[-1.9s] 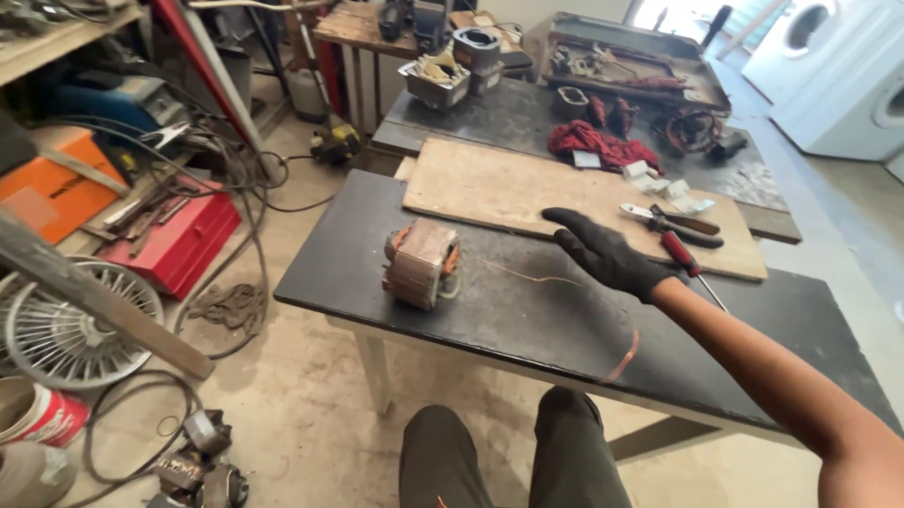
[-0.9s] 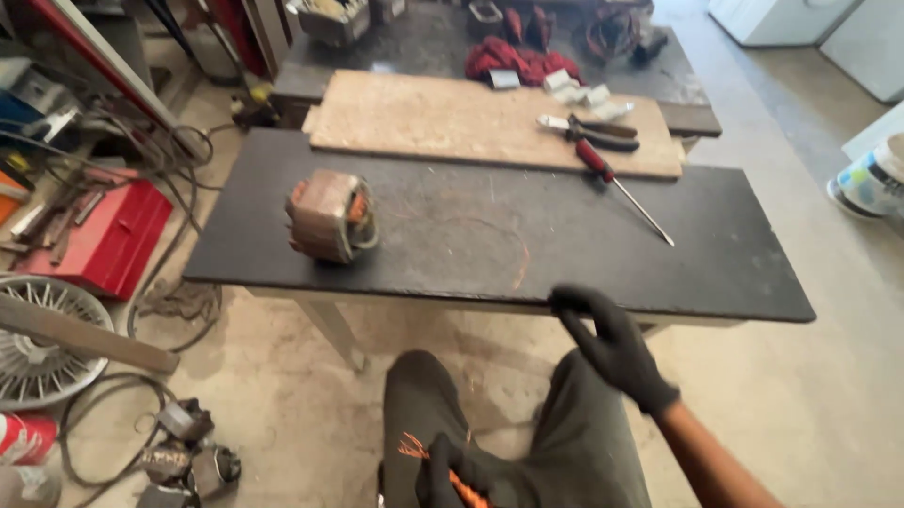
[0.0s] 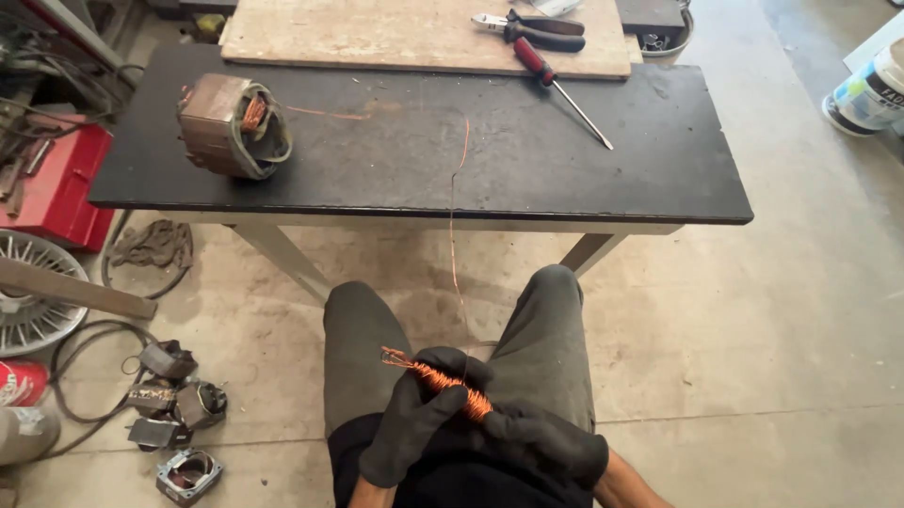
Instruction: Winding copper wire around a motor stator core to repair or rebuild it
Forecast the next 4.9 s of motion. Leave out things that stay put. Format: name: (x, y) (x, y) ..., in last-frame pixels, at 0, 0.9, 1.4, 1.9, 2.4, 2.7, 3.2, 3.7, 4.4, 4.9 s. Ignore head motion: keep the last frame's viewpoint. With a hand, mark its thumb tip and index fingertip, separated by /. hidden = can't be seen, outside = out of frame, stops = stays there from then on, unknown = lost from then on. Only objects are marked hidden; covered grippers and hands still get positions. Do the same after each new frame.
spindle-shaped copper wire bundle: (449, 385) (425, 393) (452, 419) (421, 410) (401, 401) (381, 391) (379, 389) (356, 394) (349, 347) (362, 362)
left hand: (467, 390)/(472, 372) (438, 387)/(435, 344) (476, 426)/(480, 396) (434, 401)/(441, 386) (396, 425)/(406, 403) (386, 386)/(393, 375) (376, 379)/(387, 370) (363, 396)/(376, 374) (350, 350)/(361, 328) (384, 366)/(381, 342)
right hand: (486, 417)/(477, 446) (465, 412)/(450, 366) (484, 388)/(486, 414) (456, 423)/(443, 373) (431, 413)/(404, 381) (411, 413)/(399, 364) (408, 414)/(397, 381) (396, 394)/(417, 413) (402, 351)/(382, 315) (399, 355)/(390, 370)

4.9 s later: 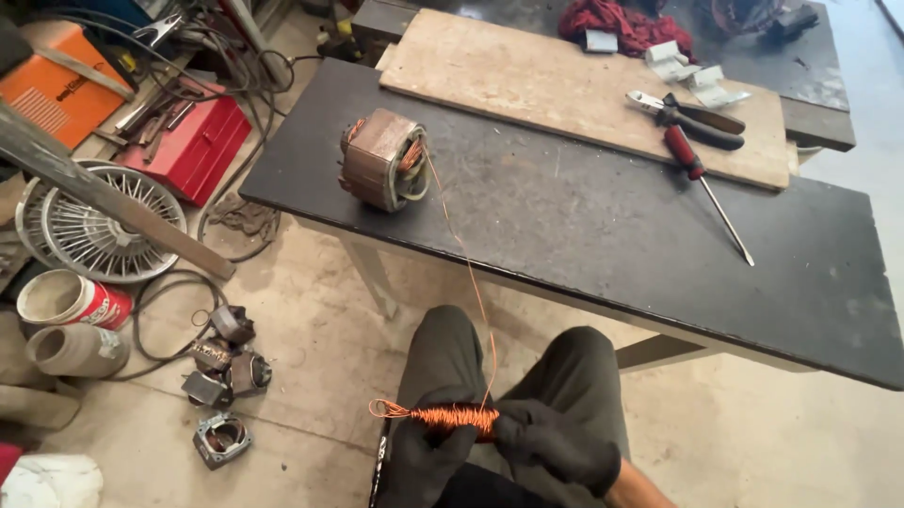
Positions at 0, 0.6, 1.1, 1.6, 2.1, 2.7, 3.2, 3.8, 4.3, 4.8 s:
motor stator core with copper windings: (384, 159) (384, 159) (384, 159) (384, 159) (384, 159) (384, 159) (386, 153) (462, 165) stops
spindle-shaped copper wire bundle: (451, 416) (454, 409) (465, 400) (466, 380) (504, 346) (626, 255) (627, 218) (641, 217) (662, 215) (662, 215)
left hand: (469, 426)/(470, 398) (466, 407)/(478, 391) (463, 395)/(469, 377) (475, 366)/(469, 390) (500, 327)/(515, 330) (614, 340)/(626, 321) (421, 175)/(346, 141) (501, 190)/(432, 174) (388, 133)/(403, 130) (413, 152)/(420, 150)
right hand: (495, 426)/(477, 433) (487, 428)/(487, 386) (492, 426)/(477, 399) (502, 382)/(485, 368) (532, 376)/(537, 322) (642, 246)/(608, 252) (604, 241)/(611, 230) (578, 184)/(586, 155) (519, 173)/(513, 163) (490, 163)/(489, 145)

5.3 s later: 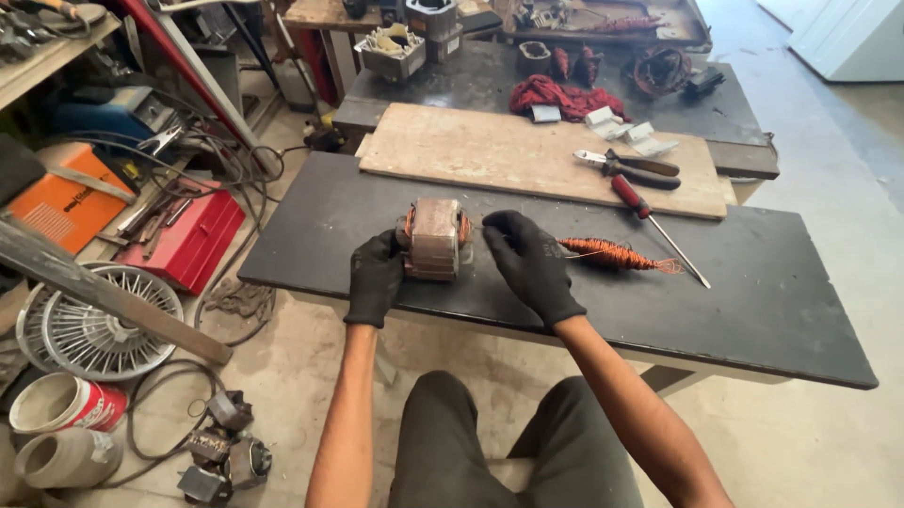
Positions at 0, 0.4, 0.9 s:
left hand: (412, 245)/(419, 241) (405, 234)/(413, 224) (382, 234)/(386, 209)
right hand: (484, 230)/(484, 219) (468, 231)/(474, 216) (455, 233)/(455, 218)

